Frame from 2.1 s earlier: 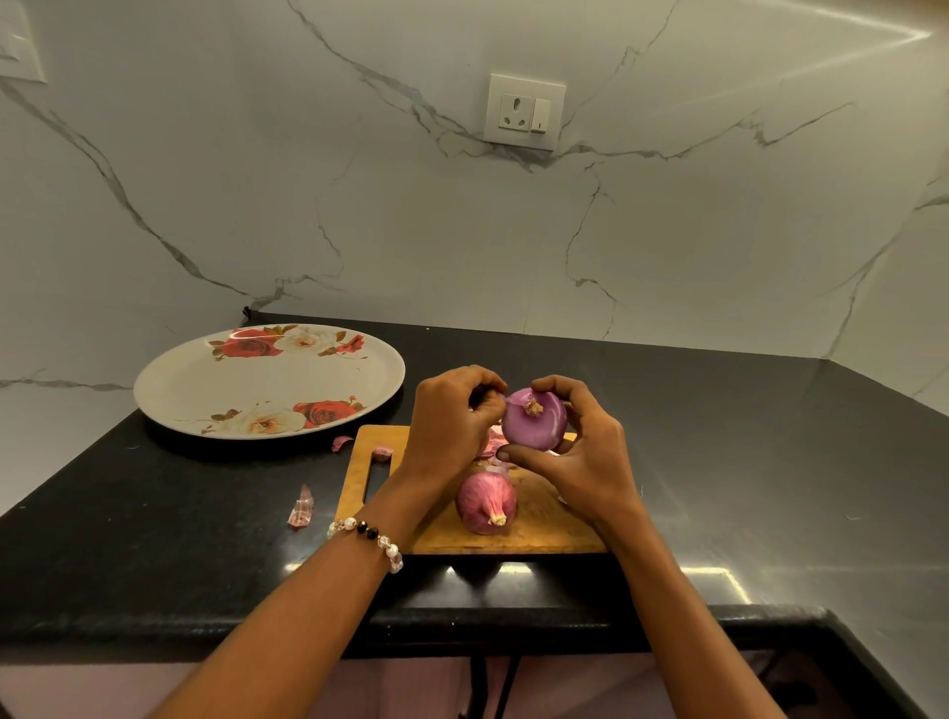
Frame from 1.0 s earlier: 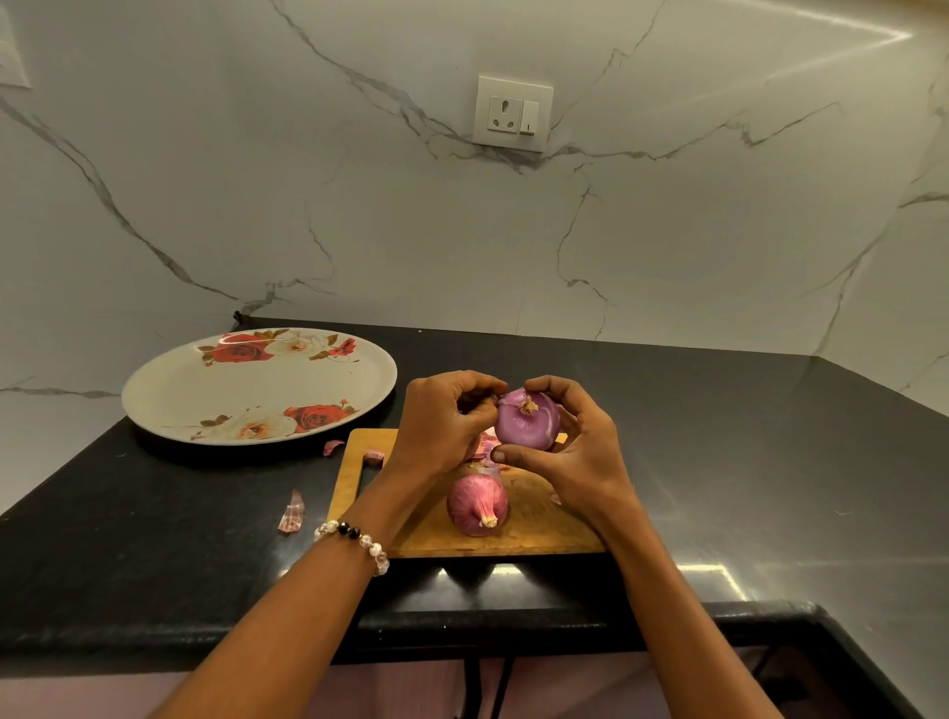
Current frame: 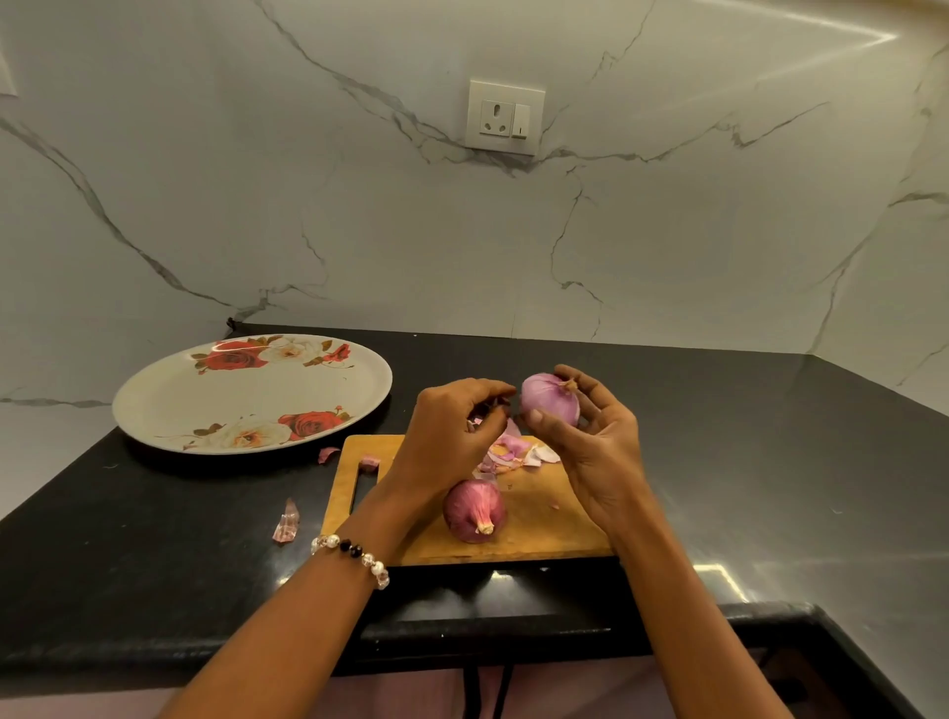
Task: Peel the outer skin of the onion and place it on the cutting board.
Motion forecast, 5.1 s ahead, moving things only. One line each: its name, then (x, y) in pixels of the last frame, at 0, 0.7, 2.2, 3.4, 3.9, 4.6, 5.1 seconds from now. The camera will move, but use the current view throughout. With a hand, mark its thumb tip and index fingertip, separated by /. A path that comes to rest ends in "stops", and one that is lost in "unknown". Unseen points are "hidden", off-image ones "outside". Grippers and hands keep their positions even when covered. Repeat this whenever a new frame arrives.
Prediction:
partly peeled purple onion: (550, 400) (532, 427) (522, 424) (526, 425) (530, 419) (529, 421) (524, 429)
left hand: (507, 405)/(509, 383) (513, 425)/(513, 407) (492, 398)/(490, 399) (499, 406)/(498, 396) (492, 395)/(492, 386) (498, 402)/(495, 379) (495, 411)/(497, 390)
right hand: (531, 420)/(549, 376) (500, 460)/(516, 392) (490, 452)/(515, 386) (495, 452)/(523, 385) (496, 448)/(532, 380) (499, 450)/(530, 381) (496, 459)/(521, 389)

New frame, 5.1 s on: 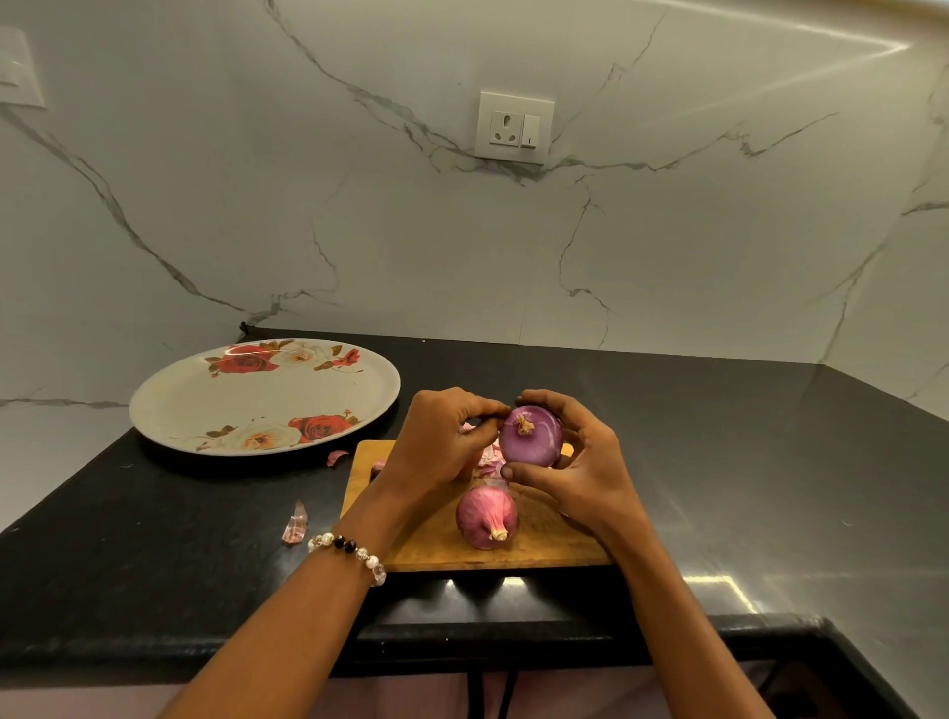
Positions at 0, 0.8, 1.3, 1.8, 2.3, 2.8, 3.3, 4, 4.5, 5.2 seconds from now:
partly peeled purple onion: (531, 436) (541, 418) (570, 403) (561, 415) (540, 434) stops
left hand: (501, 417)/(504, 396) (484, 395)/(487, 384) (499, 401)/(507, 388) (501, 405)/(507, 390) (516, 422)/(518, 402) (517, 421)/(508, 415) (509, 420)/(502, 412) (503, 406)/(501, 409) (507, 406)/(512, 395) (500, 416)/(498, 408)
right hand: (502, 464)/(527, 396) (519, 450)/(542, 382) (571, 402)/(564, 386) (534, 433)/(559, 384) (518, 469)/(524, 390) (512, 468)/(523, 395) (511, 470)/(523, 397) (506, 468)/(521, 395) (510, 461)/(537, 386) (505, 466)/(526, 391)

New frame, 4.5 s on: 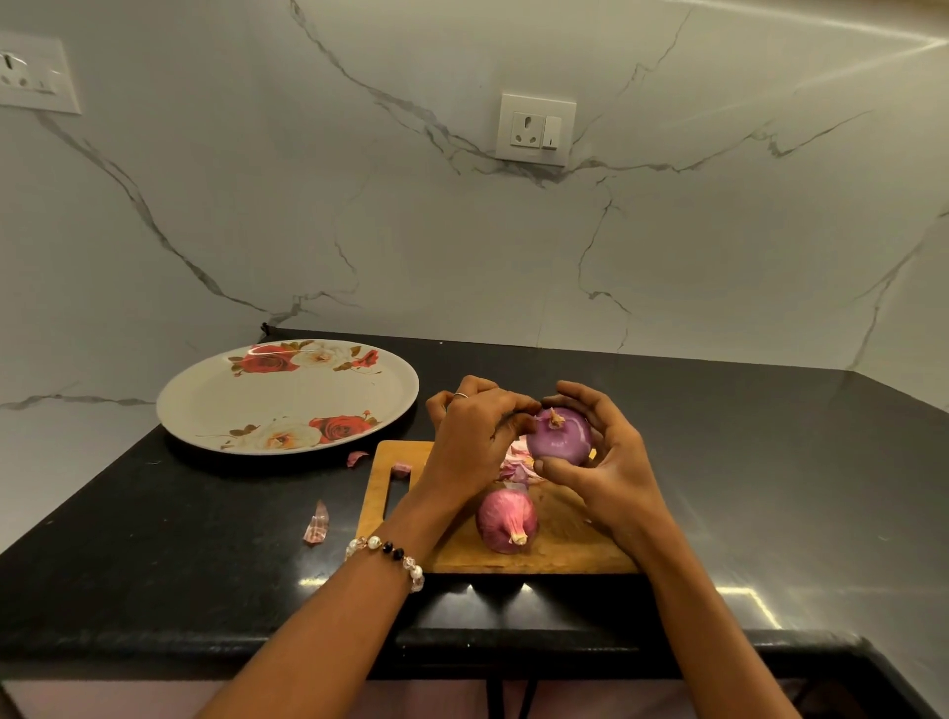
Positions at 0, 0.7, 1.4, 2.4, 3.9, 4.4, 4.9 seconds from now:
partly peeled purple onion: (559, 437) (555, 442) (583, 424) (564, 441) (562, 448) (557, 441) (559, 437)
left hand: (528, 410)/(533, 398) (521, 419)/(519, 411) (525, 409)/(533, 403) (532, 427)/(536, 402) (545, 439)/(549, 421) (535, 425)/(532, 415) (523, 406)/(526, 403)
right hand: (531, 465)/(559, 390) (526, 470)/(548, 394) (568, 459)/(582, 383) (544, 475)/(552, 393) (538, 475)/(546, 396) (531, 471)/(547, 390) (537, 465)/(560, 386)

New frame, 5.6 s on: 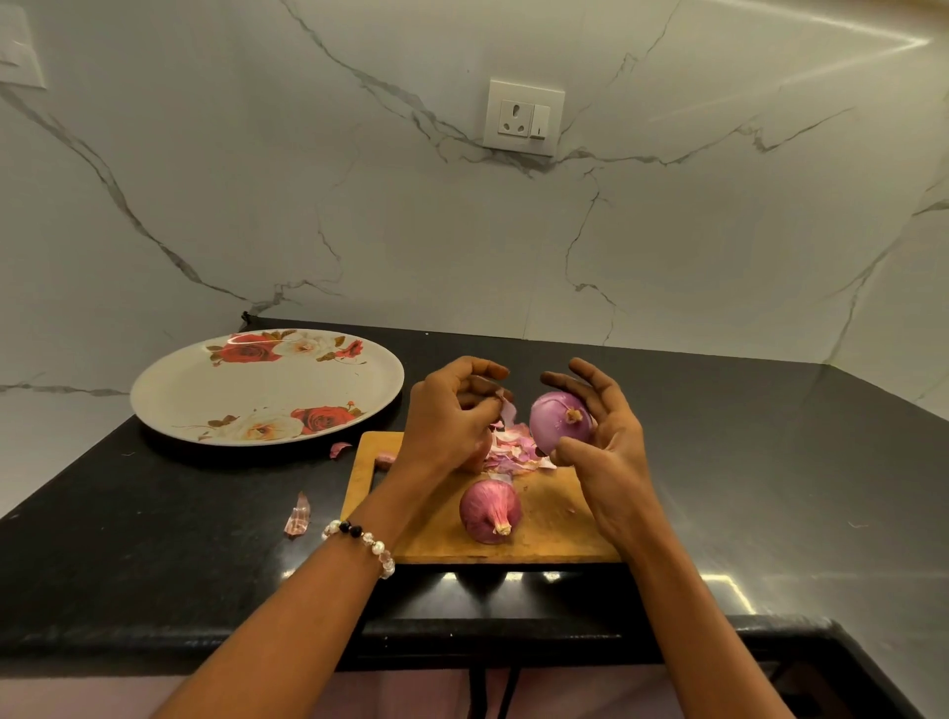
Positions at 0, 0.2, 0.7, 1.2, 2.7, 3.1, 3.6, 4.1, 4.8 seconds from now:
partly peeled purple onion: (562, 422) (556, 427) (543, 438) (543, 433) (581, 406) (555, 415) (545, 421) (532, 421) (590, 394)
left hand: (499, 392)/(499, 372) (506, 393)/(517, 378) (516, 409)/(515, 383) (522, 420)/(515, 391) (524, 421)/(534, 415) (527, 405)/(519, 394) (520, 413)/(518, 384) (507, 404)/(505, 381) (495, 386)/(499, 376)
right hand: (548, 456)/(565, 373) (541, 458)/(556, 373) (512, 465)/(536, 377) (512, 463)/(531, 381) (595, 403)/(586, 396) (550, 441)/(554, 388) (528, 448)/(539, 387) (510, 448)/(531, 384) (586, 411)/(599, 378)

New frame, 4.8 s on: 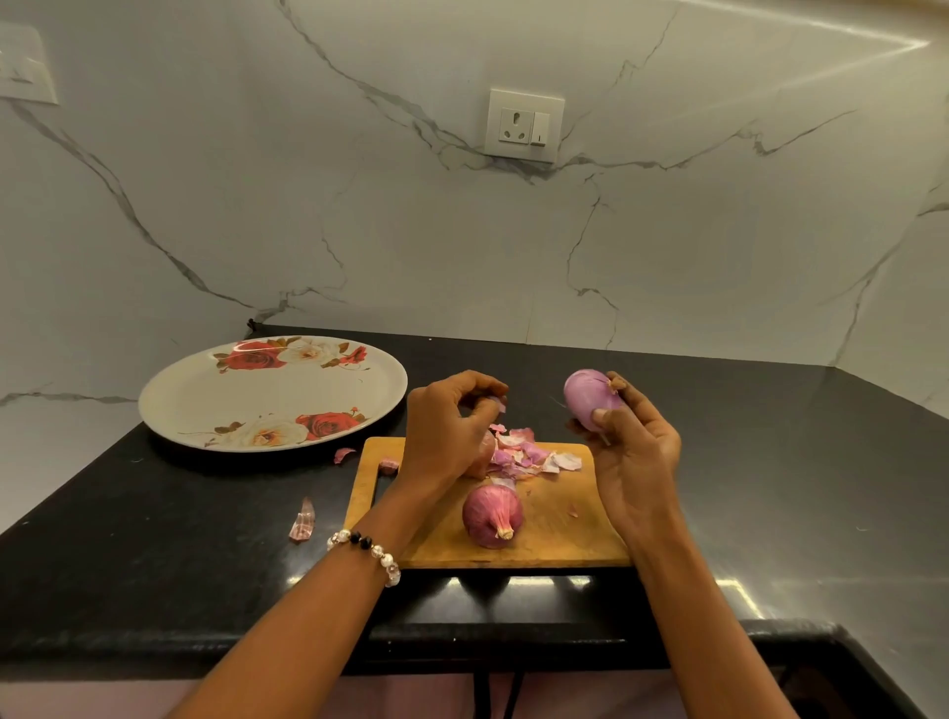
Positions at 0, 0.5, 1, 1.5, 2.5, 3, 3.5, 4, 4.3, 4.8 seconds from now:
partly peeled purple onion: (592, 399) (560, 415) (549, 421) (541, 419) (560, 410) (552, 424) (545, 432) (539, 430) (542, 431) (543, 422)
left hand: (497, 391)/(501, 381) (522, 402)/(519, 380) (515, 410)/(518, 391) (510, 409)/(515, 388) (514, 397)/(511, 389) (531, 428)/(530, 395) (531, 437)/(518, 423) (520, 411)/(513, 402) (508, 401)/(508, 396) (501, 386)/(494, 390)
right hand: (588, 416)/(601, 382) (558, 437)/(562, 389) (552, 443)/(549, 391) (542, 443)/(545, 390) (550, 436)/(566, 385) (527, 451)/(544, 390) (518, 453)/(534, 396) (511, 454)/(536, 392) (512, 454)/(537, 392) (518, 443)/(547, 386)

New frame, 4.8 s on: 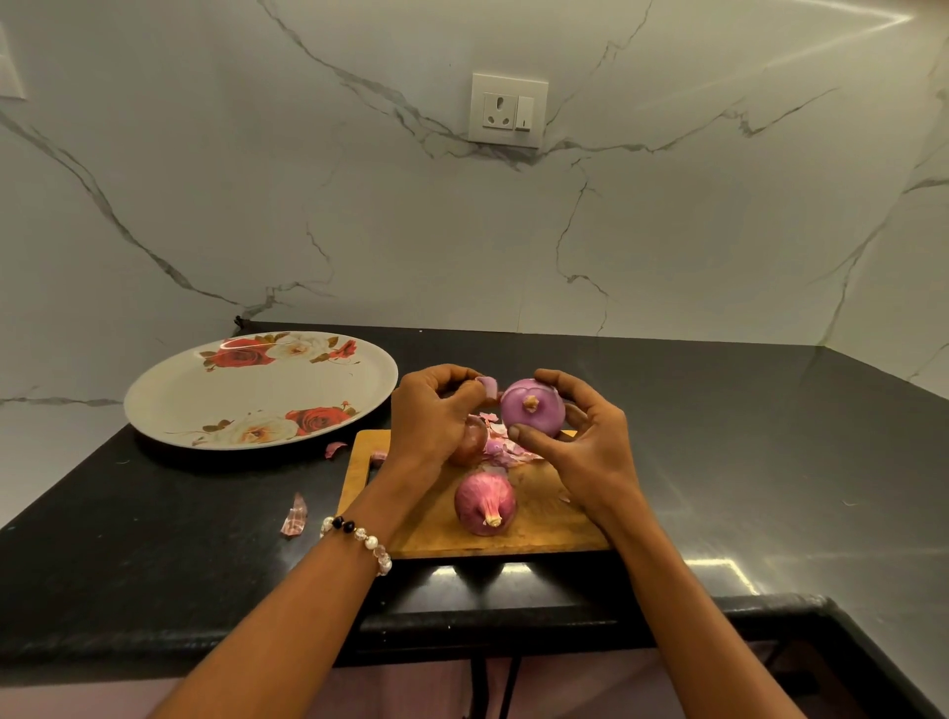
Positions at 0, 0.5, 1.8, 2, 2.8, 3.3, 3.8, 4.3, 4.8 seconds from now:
partly peeled purple onion: (532, 409) (544, 406) (531, 414) (534, 410) (532, 409) (544, 402) (563, 408) (545, 422) (544, 425)
left hand: (490, 374)/(483, 379) (490, 382)/(488, 369) (492, 393)/(501, 379) (498, 392)/(504, 377) (492, 393)/(505, 376) (501, 398)/(510, 372) (508, 401)/(514, 386) (517, 407)/(517, 387) (518, 415)/(518, 389)
right hand: (508, 431)/(536, 373) (522, 427)/(547, 373) (507, 440)/(526, 380) (513, 435)/(532, 378) (522, 429)/(529, 379) (538, 410)/(544, 373) (555, 411)/(562, 375) (526, 430)/(537, 377) (524, 431)/(534, 378)

